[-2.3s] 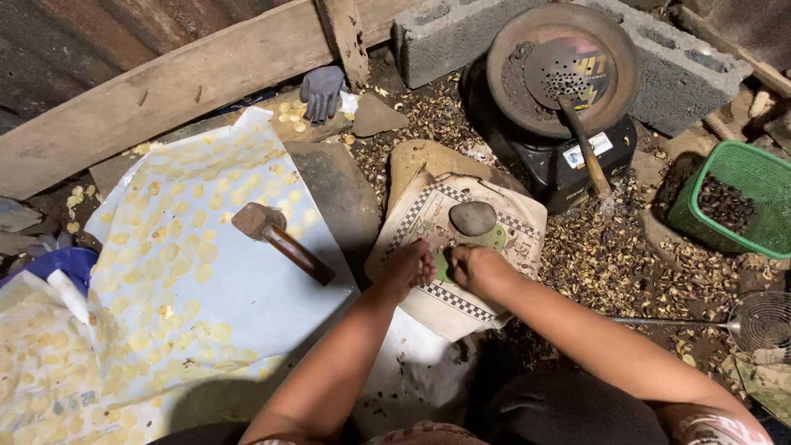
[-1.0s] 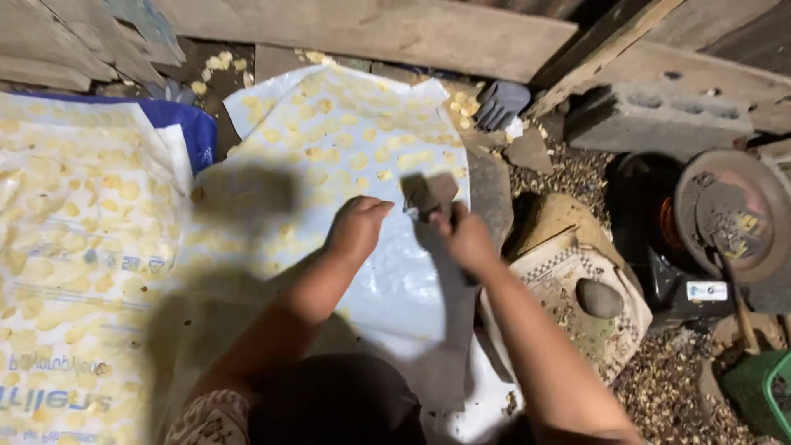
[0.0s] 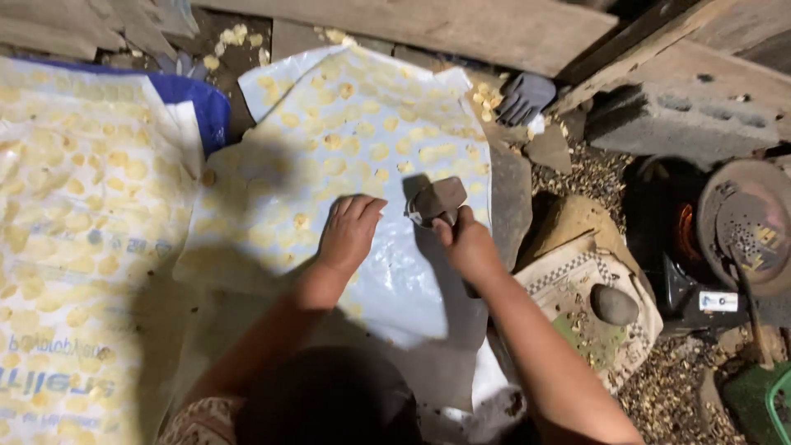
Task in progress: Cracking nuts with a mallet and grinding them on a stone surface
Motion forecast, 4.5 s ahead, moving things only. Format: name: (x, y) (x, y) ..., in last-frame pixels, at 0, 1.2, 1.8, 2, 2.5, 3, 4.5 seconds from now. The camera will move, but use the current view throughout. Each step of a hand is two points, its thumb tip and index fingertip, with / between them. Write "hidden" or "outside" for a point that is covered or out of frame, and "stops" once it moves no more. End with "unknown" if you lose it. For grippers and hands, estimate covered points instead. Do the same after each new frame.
metal mallet with brown handle: (445, 215) (433, 194) (437, 190) (433, 211) (455, 217) (432, 189) (490, 162)
left hand: (383, 214)/(386, 202) (405, 265)/(402, 235) (358, 217)/(367, 208) (365, 221)/(372, 212) (389, 219)/(389, 191) (373, 220)/(353, 185) (393, 190)/(385, 167)
right hand: (436, 225)/(457, 225) (420, 204)/(442, 202) (426, 201)/(447, 198) (423, 221)/(444, 221) (439, 232)/(440, 231) (422, 204)/(447, 203) (458, 180)/(478, 196)

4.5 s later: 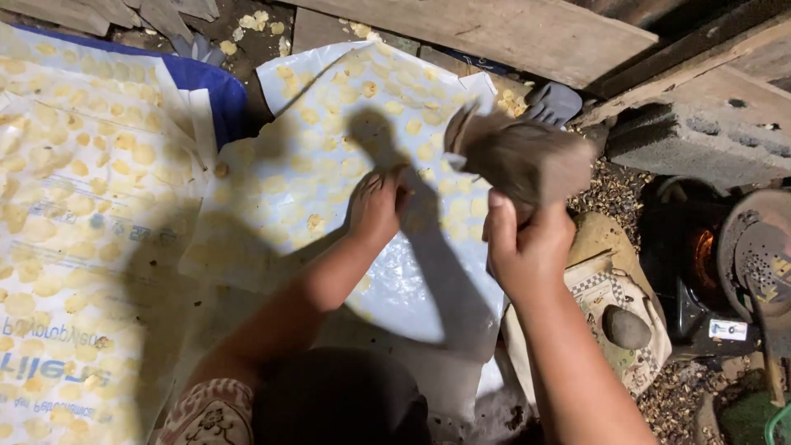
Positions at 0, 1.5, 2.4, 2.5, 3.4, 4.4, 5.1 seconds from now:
metal mallet with brown handle: (522, 173) (441, 239) (436, 268) stops
perforated metal spatula with wooden handle: (761, 287) (761, 287) (783, 368) outside outside (782, 364) (784, 363)
left hand: (411, 191)/(404, 166) (383, 191)/(366, 153) outside outside/(483, 438) (466, 435)/(490, 380) (450, 419)/(457, 365) (431, 404)/(437, 352)
right hand: (489, 192)/(509, 210) (447, 255)/(464, 256) (763, 430)/(758, 414) (781, 442)/(788, 424) outside (750, 413)/(750, 413) (742, 400)/(745, 402)

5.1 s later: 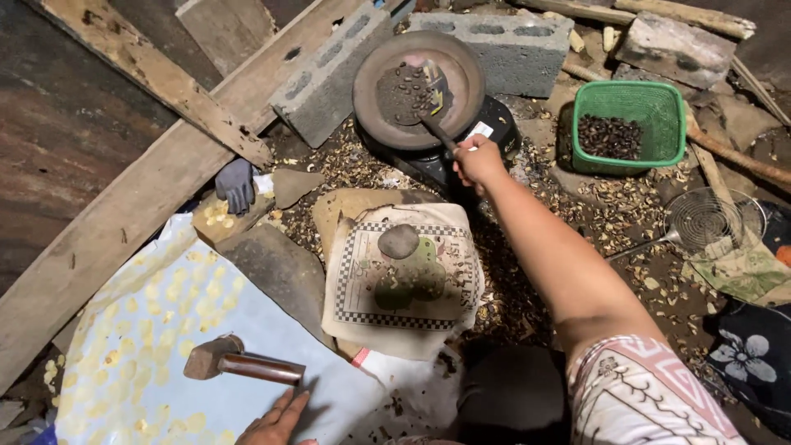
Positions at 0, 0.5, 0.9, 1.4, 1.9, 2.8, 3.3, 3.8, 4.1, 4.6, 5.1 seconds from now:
perforated metal spatula with wooden handle: (423, 111) (429, 112) (429, 112) (429, 112) (440, 111) (469, 65) (458, 67) (695, 123) (668, 143) (626, 140) (661, 120)
long-handled wire strainer: (687, 229) (687, 229) (686, 233) (592, 122) (417, 93) (390, 105) (418, 112) stops
left hand: (315, 437)/(303, 395) (303, 430)/(296, 386) (308, 427)/(302, 381) (455, 253)/(430, 218) (371, 241)/(392, 240) (358, 207)/(377, 209) (384, 200)/(397, 201) (395, 318)/(366, 291) (392, 325)/(367, 290) stops
right hand: (458, 151)/(461, 149) (527, 169)/(527, 170) (585, 268)/(592, 278) (556, 145)/(561, 141) (459, 154)/(473, 153) (508, 141)/(506, 127) (503, 157)/(497, 120) (684, 194)/(684, 193) (670, 185)/(681, 187) (630, 180)/(635, 177) (659, 175)/(665, 176)

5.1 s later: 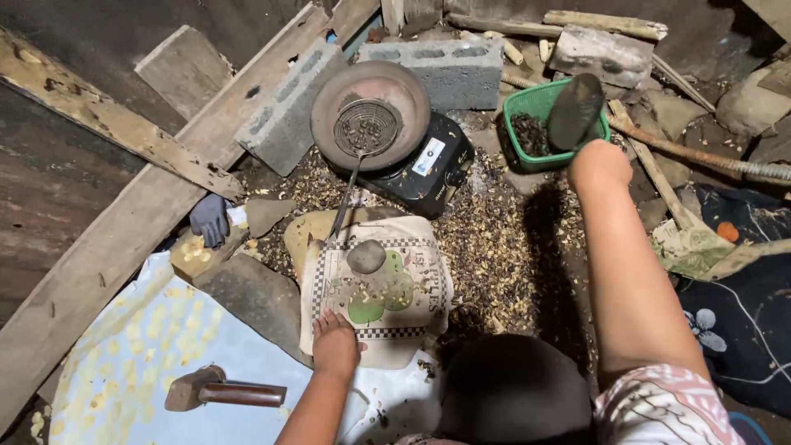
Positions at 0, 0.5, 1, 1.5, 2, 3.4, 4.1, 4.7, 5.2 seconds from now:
perforated metal spatula with wooden handle: (577, 120) (574, 133) (550, 140) (566, 140) (574, 140) (381, 131) (390, 117) (574, 120) (559, 115)
long-handled wire strainer: (365, 142) (365, 142) (365, 142) (365, 142) (365, 142) (334, 100) (329, 107) (369, 138) (372, 138)
left hand: (362, 345)/(334, 314) (363, 346)/(333, 314) (360, 346)/(330, 315) (361, 344)/(331, 313) (300, 277)/(322, 280) (266, 204)/(292, 205) (262, 211)/(288, 212) (341, 225)/(360, 228) (364, 281)/(369, 275)
right hand: (588, 169)/(594, 170) (600, 171)/(614, 158) (590, 177)/(588, 181) (613, 183)/(601, 179) (629, 194)/(619, 185) (422, 161)/(423, 155) (427, 167)/(420, 153) (538, 177)/(575, 161) (402, 206)/(399, 200)

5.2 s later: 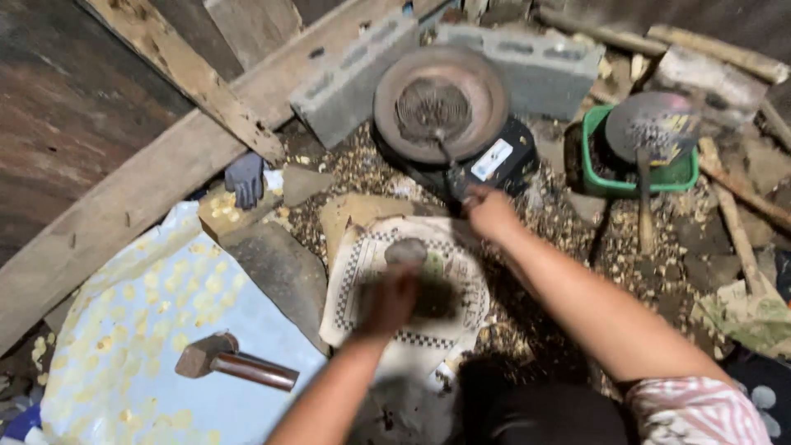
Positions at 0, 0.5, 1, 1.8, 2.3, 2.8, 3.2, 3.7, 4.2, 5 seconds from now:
round grey stone: (405, 253) (405, 253) (445, 219) (419, 285) (419, 285) (419, 285) (419, 285) (404, 288) (411, 272) (407, 272)
checker-bordered cloth with apple print: (405, 294) (405, 288) (440, 287) (402, 293) (389, 288) stops
left hand: (416, 274)/(419, 268) (337, 286)/(324, 274) (438, 291)/(437, 268) (375, 288)/(376, 283) (372, 285)/(373, 277) (366, 271)/(370, 259) (349, 218)/(359, 206) (379, 283)/(376, 283) (384, 288)/(378, 282) (372, 285)/(368, 280)
right hand: (465, 204)/(463, 197) (444, 222)/(442, 233) (442, 237)/(426, 181) (506, 193)/(508, 150) (436, 108)/(437, 100) (425, 110)/(422, 108) (421, 122)/(412, 118) (412, 310)/(404, 281) (414, 287)/(416, 260) (404, 285)/(405, 261)

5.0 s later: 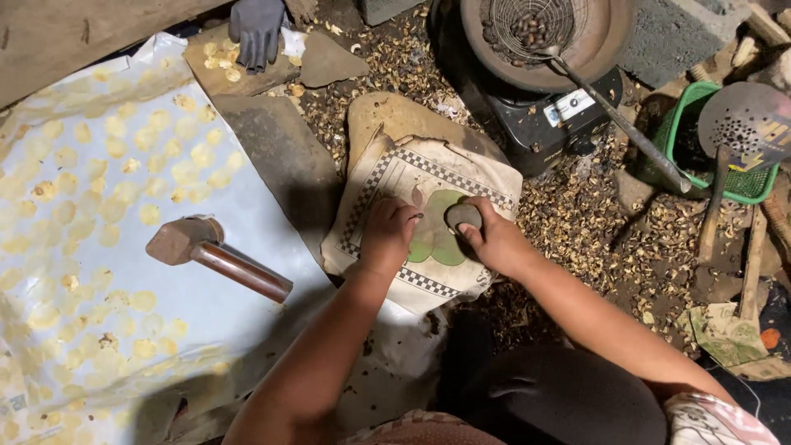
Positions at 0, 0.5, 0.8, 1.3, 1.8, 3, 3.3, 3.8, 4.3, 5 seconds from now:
round grey stone: (463, 218) (432, 224) (446, 205) (423, 209) (444, 208) (467, 189) (481, 205) stops
left hand: (420, 220)/(418, 213) (414, 225)/(409, 215) (409, 224)/(406, 215) (409, 222)/(398, 216) (416, 219)/(408, 215) (419, 223)/(413, 218) (407, 217)/(408, 219) (406, 222)/(403, 216) (422, 207)/(431, 214) (443, 208)/(436, 212)
right hand: (462, 232)/(467, 205) (438, 239)/(433, 213) (450, 220)/(449, 193) (425, 227)/(424, 196) (447, 227)/(448, 195) (465, 216)/(456, 183) (465, 251)/(469, 248) (421, 221)/(424, 215) (445, 227)/(439, 225) (448, 231)/(448, 233)

